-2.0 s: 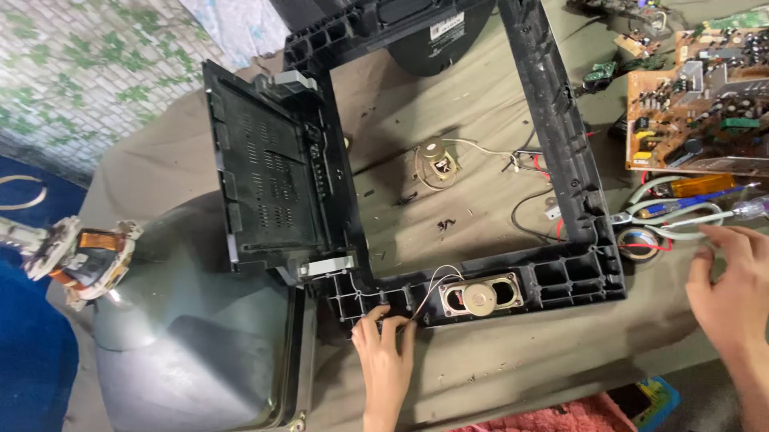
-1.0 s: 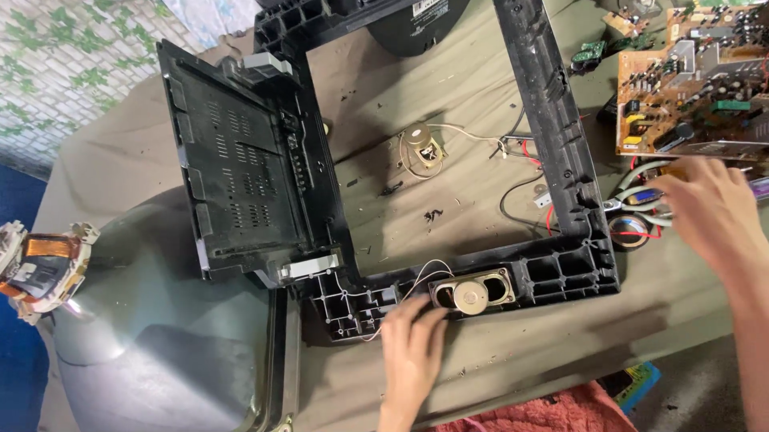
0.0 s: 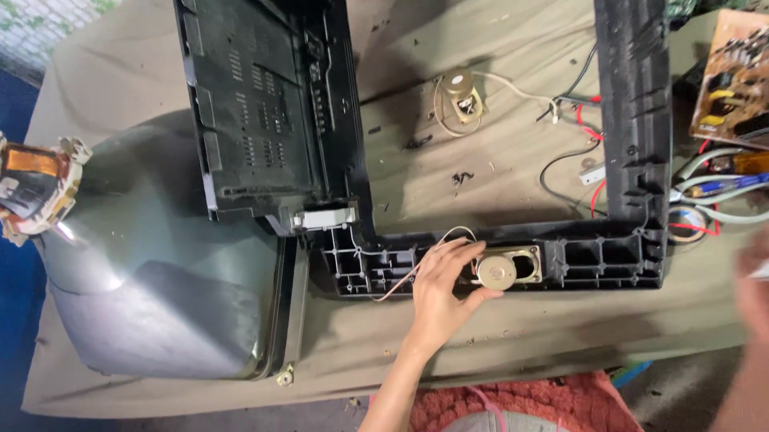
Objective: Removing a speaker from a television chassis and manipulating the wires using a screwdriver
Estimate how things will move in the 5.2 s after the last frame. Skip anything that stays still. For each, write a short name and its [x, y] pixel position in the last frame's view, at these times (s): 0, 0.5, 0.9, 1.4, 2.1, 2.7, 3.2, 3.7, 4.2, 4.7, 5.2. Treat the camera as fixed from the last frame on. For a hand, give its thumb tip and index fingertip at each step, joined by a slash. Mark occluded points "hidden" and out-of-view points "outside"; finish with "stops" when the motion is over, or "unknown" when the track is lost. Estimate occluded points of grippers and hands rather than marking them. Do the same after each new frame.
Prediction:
screwdriver with clear purple handle: [761, 271] [502, 297] [444, 265] [450, 270] [436, 286] [425, 273] [415, 266] [416, 278] [412, 276] [430, 261] [408, 264]
left hand: [502, 295]/[481, 246] [447, 282]/[429, 245] [430, 281]/[417, 248] [431, 280]/[422, 247] [436, 277]/[438, 247] [468, 268]/[471, 270] [473, 231]/[461, 266] [430, 272]/[439, 242] [449, 277]/[444, 229] [465, 265]/[441, 235] [457, 270]/[424, 238]
right hand: [762, 245]/outside [471, 267]/[467, 271] [455, 259]/[449, 265] [455, 259]/[452, 264] [448, 257]/[457, 266] [468, 251]/[468, 238] [462, 241]/[469, 245] [472, 245]/[459, 253] [460, 248]/[461, 251] [455, 251]/[458, 251] [453, 252]/[448, 252]

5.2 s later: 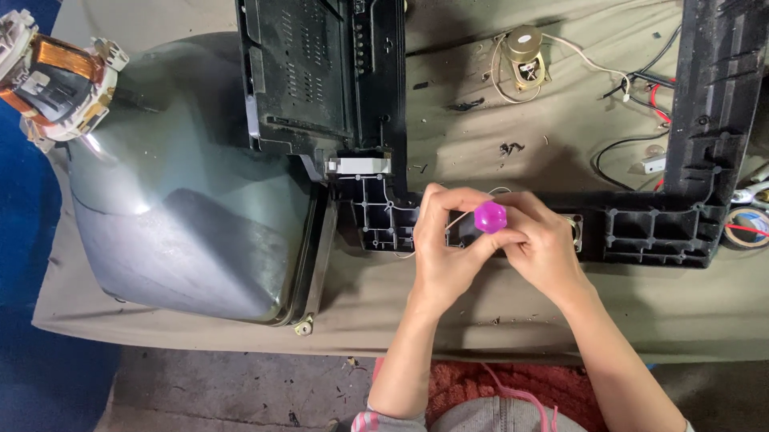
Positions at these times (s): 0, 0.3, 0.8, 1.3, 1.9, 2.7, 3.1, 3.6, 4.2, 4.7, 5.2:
screwdriver with clear purple handle: [490, 217] [515, 227] [526, 235] [501, 231] [515, 232] [539, 255] [611, 230] [589, 229] [582, 229] [576, 228] [572, 227]
left hand: [520, 237]/[488, 198] [508, 246]/[526, 200] [516, 253]/[522, 206] [515, 254]/[498, 204] [512, 254]/[504, 200] [484, 220]/[480, 204] [491, 217]/[488, 211] [487, 216]/[497, 211] [492, 215]/[484, 207] [494, 219]/[485, 209] [491, 217]/[482, 214]
right hand: [499, 222]/[494, 221] [514, 229]/[513, 233] [497, 232]/[510, 223] [486, 226]/[498, 224] [490, 234]/[505, 222] [493, 219]/[494, 220] [538, 205]/[534, 205] [524, 206]/[522, 205] [520, 206]/[519, 206] [517, 208]/[517, 209] [515, 208]/[513, 210]

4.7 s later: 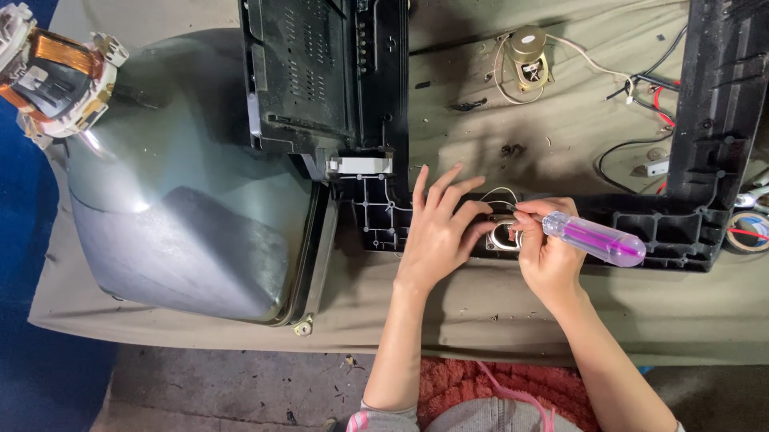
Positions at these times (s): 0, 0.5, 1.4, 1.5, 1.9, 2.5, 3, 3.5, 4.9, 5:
screwdriver with clear purple handle: [579, 233] [575, 232] [570, 235] [569, 235] [710, 252] [684, 244] [674, 246] [636, 222] [657, 237] [657, 236]
left hand: [497, 222]/[488, 213] [494, 221]/[485, 217] [498, 215]/[488, 217] [499, 211]/[486, 218] [478, 182]/[479, 178] [486, 164]/[488, 142] [483, 162]/[490, 152] [519, 170]/[528, 151] [649, 252]/[734, 217] [625, 248]/[716, 226]
right hand: [521, 211]/[520, 213] [519, 212]/[517, 214] [519, 213]/[518, 213] [520, 212]/[518, 212] [630, 218]/[626, 218] [617, 220]/[601, 224] [611, 219]/[600, 221] [581, 219]/[589, 217] [627, 238]/[610, 229] [624, 239]/[605, 229]

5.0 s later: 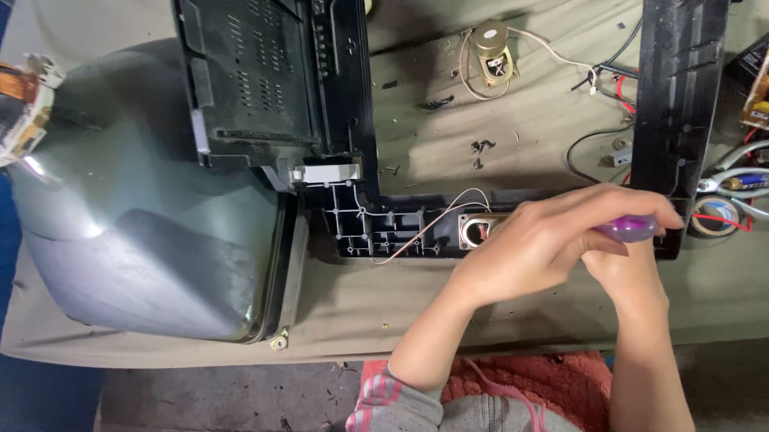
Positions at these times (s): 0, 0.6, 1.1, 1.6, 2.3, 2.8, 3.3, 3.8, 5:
screwdriver with clear purple handle: [622, 227] [565, 208] [572, 203] [589, 220] [568, 216] [599, 227] [588, 228] [568, 226] [573, 198]
left hand: [588, 243]/[671, 218] [565, 210]/[600, 182] [590, 223]/[593, 165] [613, 235]/[615, 186] [586, 228]/[582, 194] [562, 225]/[611, 199] [593, 237]/[607, 200] [577, 235]/[598, 197] [579, 217]/[586, 171]
right hand: [594, 229]/[576, 220] [579, 216]/[581, 237] [570, 212]/[564, 214] [579, 224]/[593, 243] [562, 220]/[573, 231] [578, 222]/[599, 241] [560, 234]/[569, 227] [573, 220]/[570, 234] [575, 213]/[564, 213]

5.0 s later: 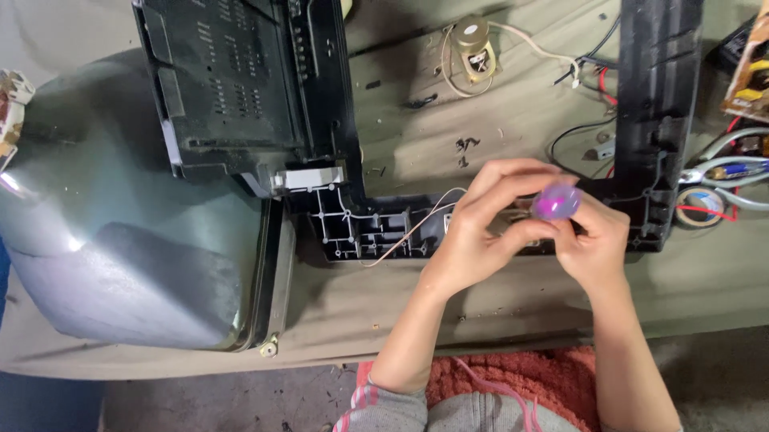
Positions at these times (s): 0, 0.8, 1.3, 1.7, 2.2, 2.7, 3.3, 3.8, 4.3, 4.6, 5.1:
screwdriver with clear purple handle: [553, 203] [699, 236] [708, 220] [706, 219] [704, 217] [703, 219] [704, 216] stops
left hand: [554, 226]/[560, 179] [531, 214]/[529, 207] [541, 212]/[528, 201] [539, 213]/[530, 211] [539, 216]/[532, 202] [541, 211]/[532, 211] [540, 216]/[531, 214] [540, 219]/[532, 216] [545, 218]/[533, 215] [549, 218]/[545, 204] [550, 217]/[537, 212]
right hand: [558, 215]/[548, 216] [608, 202]/[596, 207] [613, 200]/[606, 200] [611, 199]/[604, 201] [607, 200]/[601, 202] [604, 199]/[600, 200] [605, 199]/[599, 201] [609, 199]/[599, 200] stops

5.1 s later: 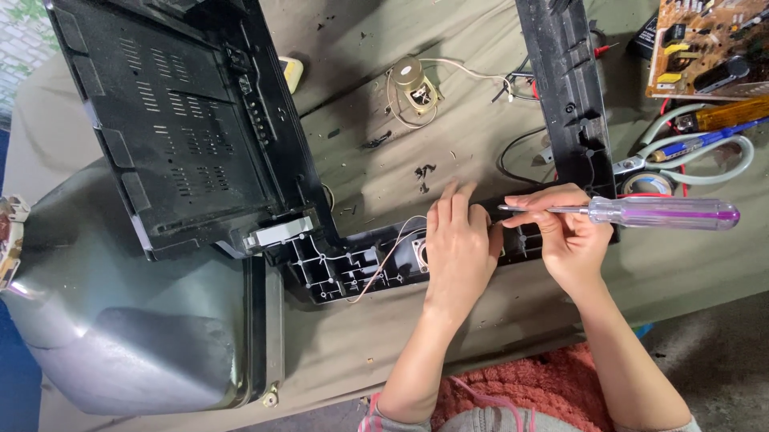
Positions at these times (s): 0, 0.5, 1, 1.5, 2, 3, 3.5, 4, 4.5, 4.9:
screwdriver with clear purple handle: [621, 211] [618, 210] [620, 208] [619, 210] [615, 213] [610, 212] [610, 211] [614, 209] [616, 211] [598, 257]
left hand: [496, 229]/[481, 228] [496, 233]/[480, 226] [496, 234]/[486, 218] [493, 235]/[483, 224] [493, 224]/[480, 232] [485, 222]/[476, 228] [482, 230]/[481, 220] [495, 226]/[485, 220] [401, 196]/[382, 164] [457, 275]/[443, 229]
right hand: [536, 207]/[530, 208] [535, 205]/[530, 209] [535, 207]/[531, 208] [535, 207]/[530, 208] [532, 209]/[528, 210] [530, 206]/[525, 208] [530, 203]/[528, 208] [533, 204]/[529, 207] [537, 206]/[531, 209] [528, 248]/[516, 251]

